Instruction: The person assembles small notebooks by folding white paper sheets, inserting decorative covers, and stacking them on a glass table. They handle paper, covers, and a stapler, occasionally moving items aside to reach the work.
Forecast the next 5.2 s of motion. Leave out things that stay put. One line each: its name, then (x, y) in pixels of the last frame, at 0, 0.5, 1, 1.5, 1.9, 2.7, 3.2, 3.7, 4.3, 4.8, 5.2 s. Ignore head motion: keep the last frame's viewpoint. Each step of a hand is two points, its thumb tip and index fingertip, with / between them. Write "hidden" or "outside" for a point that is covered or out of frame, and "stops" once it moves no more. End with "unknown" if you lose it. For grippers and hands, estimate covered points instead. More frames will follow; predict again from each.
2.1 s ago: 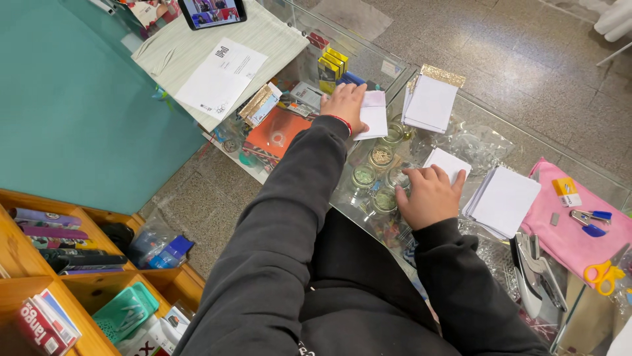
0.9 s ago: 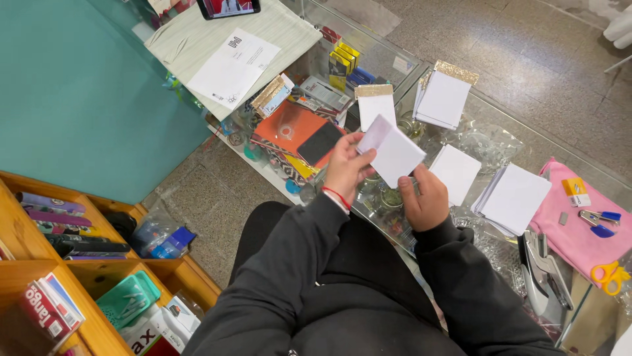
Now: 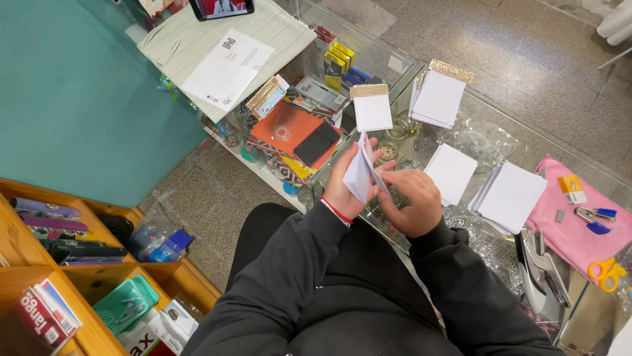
small white paper notepad with lilac top strip: (363, 171) (392, 182) (379, 195) (380, 197) (379, 197) (402, 164) (396, 164) (392, 176) (384, 191) (389, 189) (391, 187)
left hand: (355, 143)/(374, 139) (380, 155)/(397, 167) (379, 183)/(376, 189) (379, 186)/(376, 192) (378, 188)/(374, 194) (372, 167)/(379, 160) (374, 160)/(379, 155) (369, 176)/(369, 171) (379, 181)/(372, 191) stops
right hand: (376, 191)/(378, 175) (390, 185)/(403, 146) (385, 182)/(381, 175) (389, 180)/(390, 183) (388, 179)/(395, 192) (409, 166)/(398, 185) (366, 191)/(374, 183) (395, 170)/(401, 153) (385, 183)/(386, 185) (385, 179)/(394, 168) (387, 178)/(396, 167)

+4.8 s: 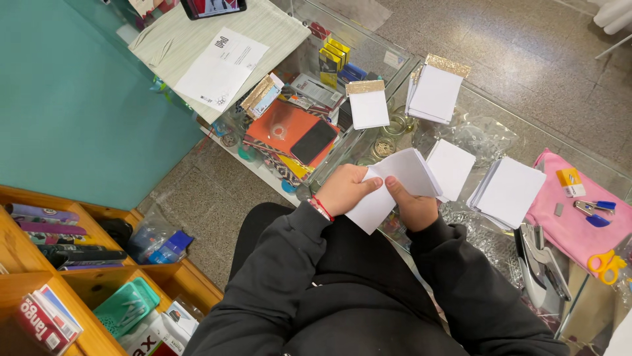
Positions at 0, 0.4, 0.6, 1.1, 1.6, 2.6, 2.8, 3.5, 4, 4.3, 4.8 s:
small white paper notepad with lilac top strip: (389, 187) (391, 185) (395, 184) (406, 167) (402, 166) (376, 194) (379, 191) (411, 160) (403, 165) (394, 174) (393, 171)
left hand: (379, 182)/(372, 191) (381, 183)/(372, 194) (382, 185)/(374, 194) (369, 172)/(371, 168) (366, 162)/(370, 159) (370, 183)/(363, 189) (371, 184)/(363, 191) (352, 150)/(375, 166) (375, 176)/(363, 178) (375, 177)/(371, 183) (368, 168)/(360, 172)
right hand: (385, 177)/(393, 166) (386, 177)/(395, 165) (394, 174)/(403, 163) (408, 163)/(418, 155) (384, 181)/(389, 160) (376, 184)/(378, 187) (379, 182)/(382, 174) (384, 179)/(387, 165) (375, 195)/(378, 173) (379, 182)/(379, 162) (395, 176)/(391, 157)

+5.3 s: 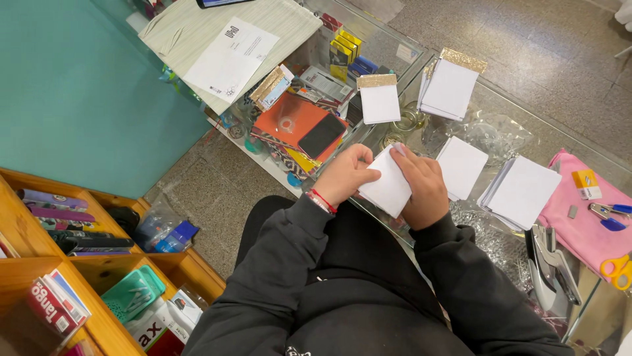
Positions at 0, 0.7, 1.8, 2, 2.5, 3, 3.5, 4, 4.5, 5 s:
small white paper notepad with lilac top strip: (387, 181) (426, 171) (409, 169) (400, 163) stops
left hand: (376, 168)/(367, 161) (419, 154)/(417, 138) (399, 161)/(401, 152) (389, 157)/(387, 154) (392, 168)/(392, 165) stops
right hand: (396, 171)/(393, 149) (441, 172)/(438, 159) (422, 164)/(406, 157) (417, 166)/(402, 162) (401, 169)/(401, 165) stops

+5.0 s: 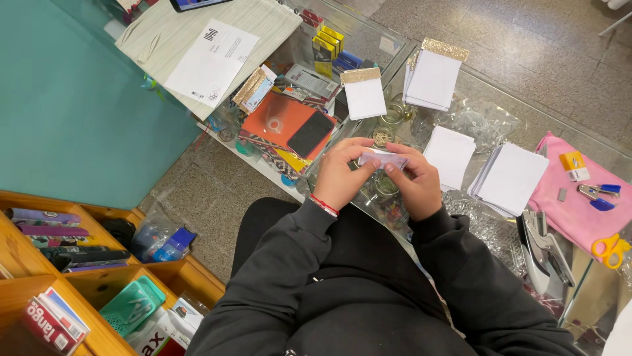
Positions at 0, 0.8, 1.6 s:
left hand: (376, 163)/(377, 157) (378, 168)/(377, 166) (375, 168)/(368, 172)

